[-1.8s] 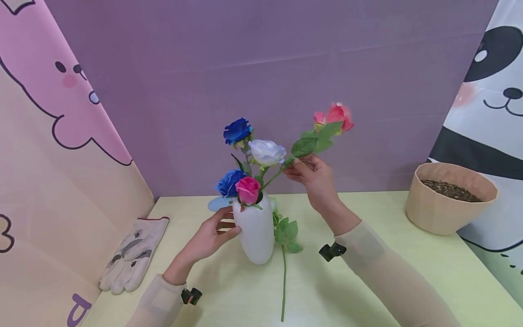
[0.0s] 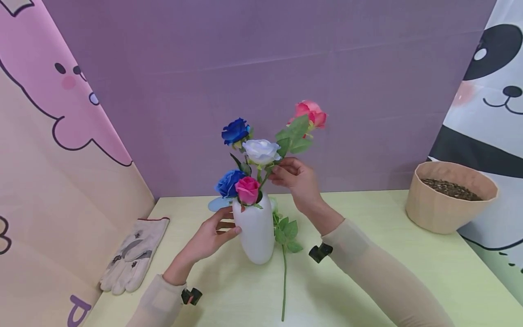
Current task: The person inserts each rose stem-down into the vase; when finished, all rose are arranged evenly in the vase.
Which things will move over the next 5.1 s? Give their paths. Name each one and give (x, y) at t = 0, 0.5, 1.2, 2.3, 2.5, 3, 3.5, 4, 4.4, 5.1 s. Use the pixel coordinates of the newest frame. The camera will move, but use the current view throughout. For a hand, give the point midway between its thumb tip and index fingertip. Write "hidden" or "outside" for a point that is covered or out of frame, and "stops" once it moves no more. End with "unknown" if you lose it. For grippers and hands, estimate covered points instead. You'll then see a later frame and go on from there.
coral pink rose: (309, 115) (292, 118) (285, 119) (275, 124) (277, 122) (272, 121) (273, 119) stops
right hand: (285, 167) (277, 174) (276, 177) (271, 178) (272, 177) (270, 178) (271, 179) (281, 179) (290, 191) (296, 225)

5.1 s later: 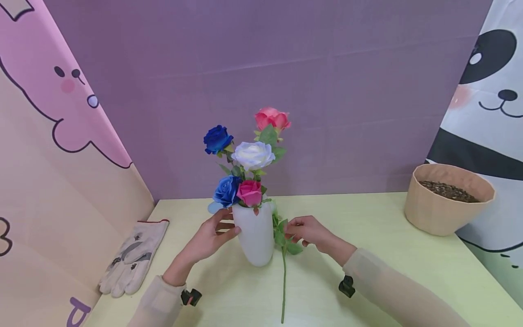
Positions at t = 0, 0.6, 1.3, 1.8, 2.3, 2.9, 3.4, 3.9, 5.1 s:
pale green rose: (284, 240) (284, 240) (280, 238) (281, 237) (283, 234) (281, 237) (284, 228) (293, 207) (329, 175)
right hand: (294, 227) (296, 242) (292, 247) (293, 243) (293, 237) (292, 237) (294, 228) (300, 211) (332, 178)

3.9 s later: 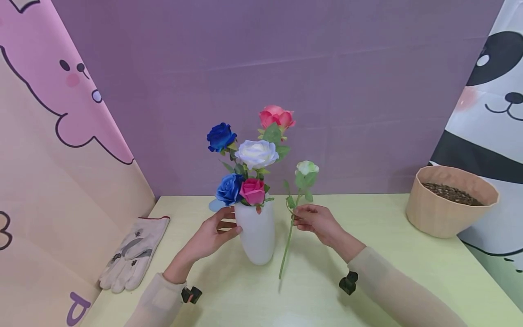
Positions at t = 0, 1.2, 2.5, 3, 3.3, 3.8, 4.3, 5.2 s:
pale green rose: (295, 207) (333, 175) (338, 159) (308, 163) (310, 161) (298, 161) (295, 161) (281, 165)
right hand: (302, 211) (335, 178) (337, 162) (303, 173) (301, 172) (290, 174) (288, 174) (279, 183)

